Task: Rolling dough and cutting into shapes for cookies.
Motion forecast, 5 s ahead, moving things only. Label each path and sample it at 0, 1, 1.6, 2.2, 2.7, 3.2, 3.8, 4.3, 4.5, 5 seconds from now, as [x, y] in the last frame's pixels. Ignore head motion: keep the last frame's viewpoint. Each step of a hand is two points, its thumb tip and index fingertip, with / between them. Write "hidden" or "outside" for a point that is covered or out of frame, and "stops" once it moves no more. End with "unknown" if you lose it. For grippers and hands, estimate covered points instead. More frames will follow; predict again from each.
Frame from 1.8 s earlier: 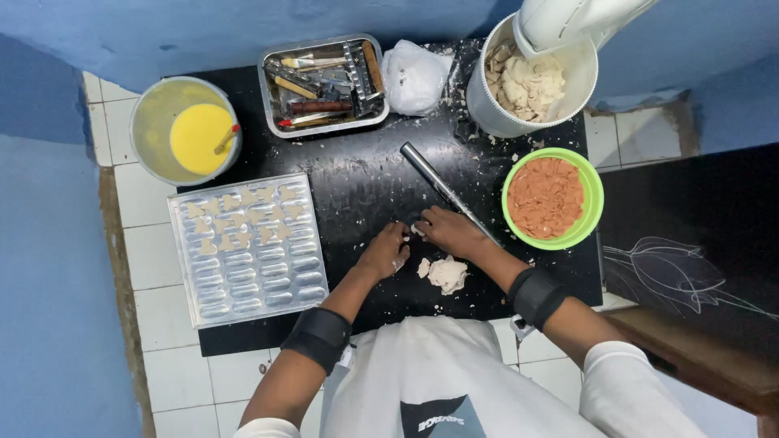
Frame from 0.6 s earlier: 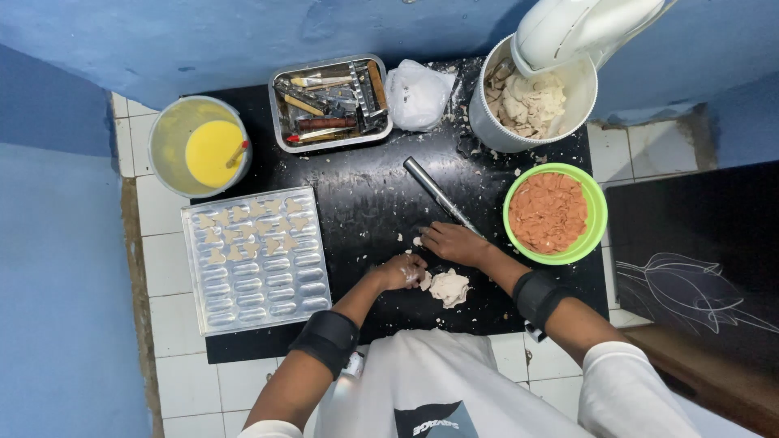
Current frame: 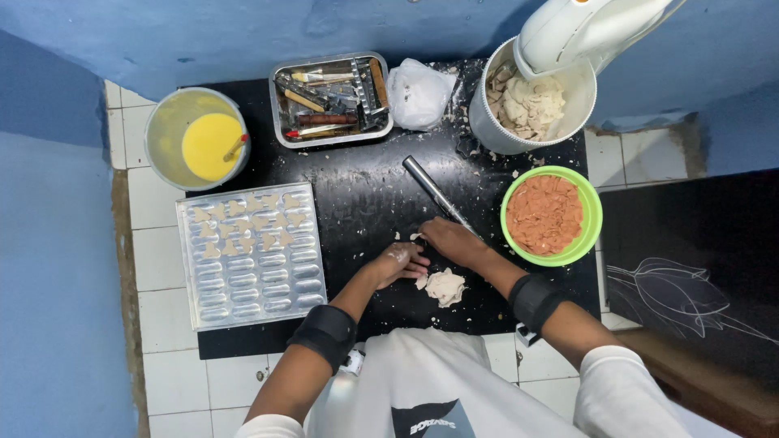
lump of pale dough: [444, 287] [444, 287] [444, 287] [427, 283] [414, 279] [429, 286] [427, 289] [386, 272] stops
small cut dough shape: [415, 237] [294, 255] [301, 239] [289, 238] stops
left hand: [412, 245]/[422, 250] [288, 270]/[289, 267] [271, 295]/[272, 287] [340, 288]/[343, 281] [397, 273]/[393, 274] [398, 272]/[397, 270] [396, 266]/[397, 270] [376, 240]/[409, 248] [365, 238]/[392, 238] [404, 283]/[398, 274]
right hand: [427, 240]/[423, 231] [300, 251]/[298, 246] [304, 240]/[302, 235] [379, 281]/[382, 251] [418, 287]/[413, 271] [432, 298]/[427, 282] [428, 298]/[425, 286] [380, 285]/[377, 264] [374, 296]/[371, 251] [428, 264]/[430, 224]

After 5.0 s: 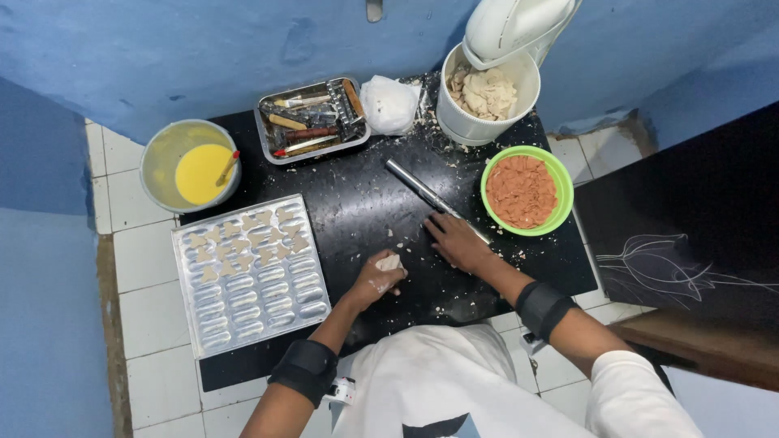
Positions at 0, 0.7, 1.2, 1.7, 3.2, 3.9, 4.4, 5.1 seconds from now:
lump of pale dough: [388, 263] [401, 251] [403, 239] [403, 242] [395, 240] [398, 239] [397, 243] [406, 236]
left hand: [407, 273]/[401, 266] [418, 250]/[407, 250] [408, 239]/[402, 212] [412, 238]/[401, 231] [393, 256]/[389, 228] [397, 253]/[391, 232] [397, 256]/[390, 229] [414, 274]/[404, 231]
right hand: [428, 251]/[425, 214] [448, 223]/[444, 211] [446, 240]/[444, 206] [440, 237]/[442, 205] [403, 242]/[401, 234] [399, 242]/[394, 227] [404, 248]/[400, 232] [441, 238]/[441, 207]

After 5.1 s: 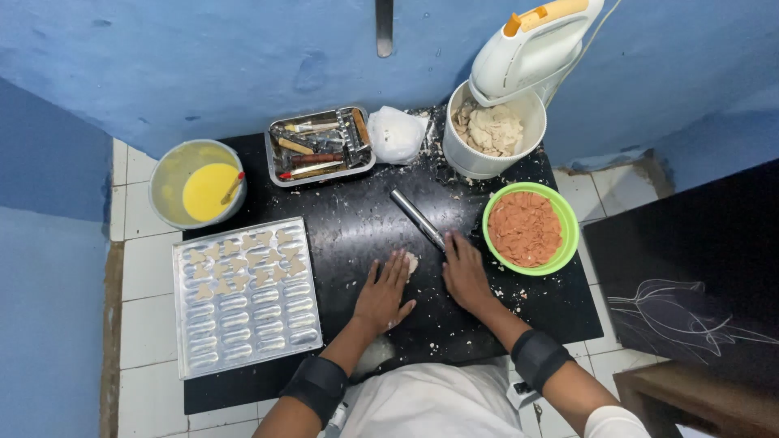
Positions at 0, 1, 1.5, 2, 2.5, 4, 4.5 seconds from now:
metal rolling pin: [435, 235] [407, 258] [405, 260] [402, 263] [402, 263] [405, 255] [403, 255]
left hand: [414, 302]/[406, 257] [373, 255]/[367, 232] [382, 262]/[364, 234] [385, 279]/[371, 254] [382, 277]/[373, 249] [378, 250]/[366, 225] [379, 260]/[367, 235]
right hand: [443, 267]/[444, 236] [429, 237]/[438, 245] [437, 244]/[446, 252] [437, 248]/[444, 251] [435, 244]/[442, 247] [424, 233]/[426, 206] [423, 243]/[427, 215]

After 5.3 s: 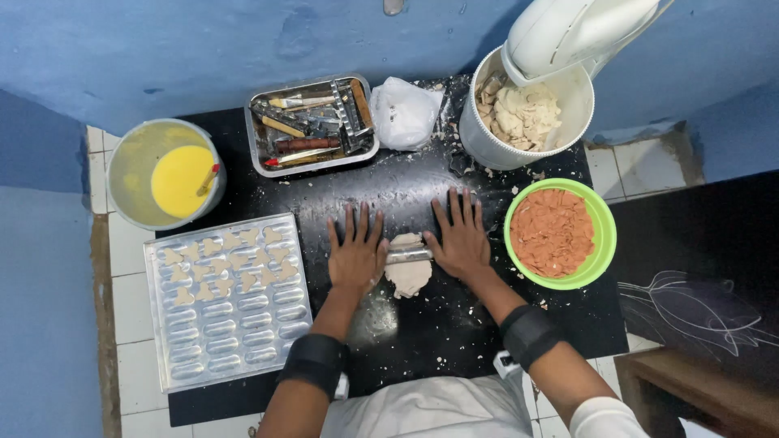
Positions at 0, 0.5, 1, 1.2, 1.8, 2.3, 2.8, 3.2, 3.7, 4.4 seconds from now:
metal rolling pin: [409, 253] [404, 265] [405, 263] [406, 245] [408, 246] [405, 260] [414, 283] [445, 207] [432, 234] [431, 230]
left hand: [385, 242]/[379, 211] [387, 273]/[367, 235] [388, 275]/[362, 238] [384, 230]/[368, 197] [384, 235]/[368, 204] [382, 254]/[367, 222] [397, 310]/[374, 274] [411, 304]/[405, 266] [444, 303]/[421, 255] [371, 267]/[363, 239]
right hand: [426, 234]/[437, 200] [428, 264]/[442, 228] [427, 260]/[443, 224] [425, 223]/[434, 190] [429, 228]/[441, 197] [424, 242]/[435, 209] [440, 289]/[441, 259] [462, 259]/[468, 243] [460, 259]/[468, 246] [453, 248]/[448, 233]

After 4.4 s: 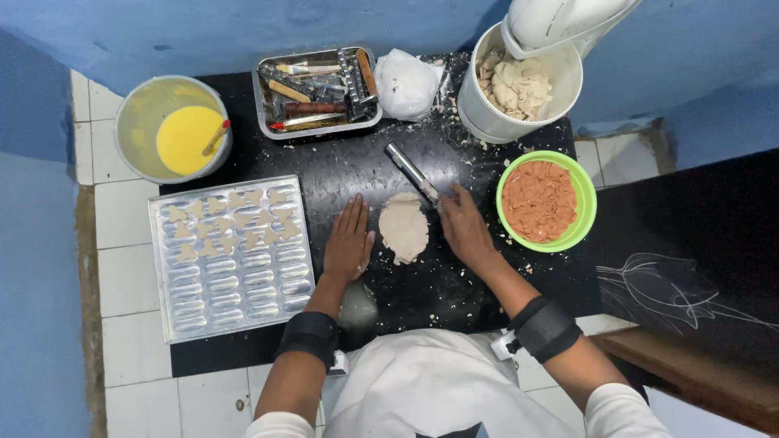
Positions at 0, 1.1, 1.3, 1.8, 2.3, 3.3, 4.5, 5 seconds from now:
lump of pale dough: [403, 227] [403, 227] [403, 227] [403, 227] [403, 227] [404, 247] [405, 249] [404, 276]
left hand: [370, 230]/[363, 203] [375, 235]/[365, 204] [375, 236]/[365, 206] [375, 238]/[366, 206] [381, 241]/[379, 206] [384, 248]/[384, 221] [400, 259]/[392, 235] [389, 250]/[390, 237]
right hand: [449, 211]/[445, 196] [400, 233]/[396, 224] [400, 230]/[399, 222] [415, 213]/[405, 181] [418, 259]/[409, 246] [424, 238]/[415, 217] [412, 251]/[413, 230] [416, 247]/[416, 235]

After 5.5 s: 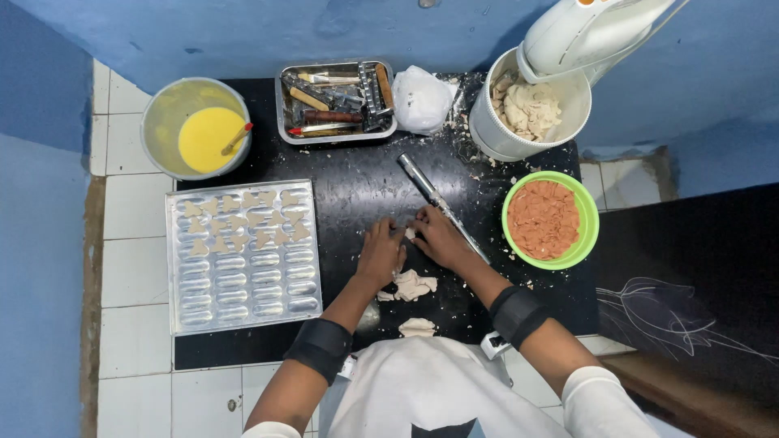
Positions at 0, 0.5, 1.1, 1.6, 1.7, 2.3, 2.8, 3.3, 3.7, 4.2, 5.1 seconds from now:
lump of pale dough: [411, 286] [411, 286] [411, 286] [411, 286] [411, 286] [411, 286] [411, 286] [411, 286] [385, 287] [383, 283] [387, 258]
small cut dough shape: [410, 234] [410, 232] [407, 234] [373, 246] [356, 251] [196, 272] [178, 270] [182, 268] stops
left hand: [400, 249]/[401, 228] [402, 242]/[400, 221] [403, 239]/[403, 228] [365, 243]/[362, 228] [346, 251]/[346, 234] [188, 278]/[182, 267] [179, 279]/[173, 270] [198, 270]/[189, 253] [344, 310]/[350, 291] [353, 304]/[361, 282] [384, 229]/[401, 236]
right hand: [415, 242]/[409, 222] [416, 241]/[413, 225] [415, 231]/[416, 228] [378, 243]/[377, 238] [360, 249]/[361, 244] [206, 266]/[204, 260] [181, 265]/[178, 260] [283, 255]/[278, 243] [380, 357]/[361, 291] [383, 314]/[366, 287] [378, 267]/[368, 232]

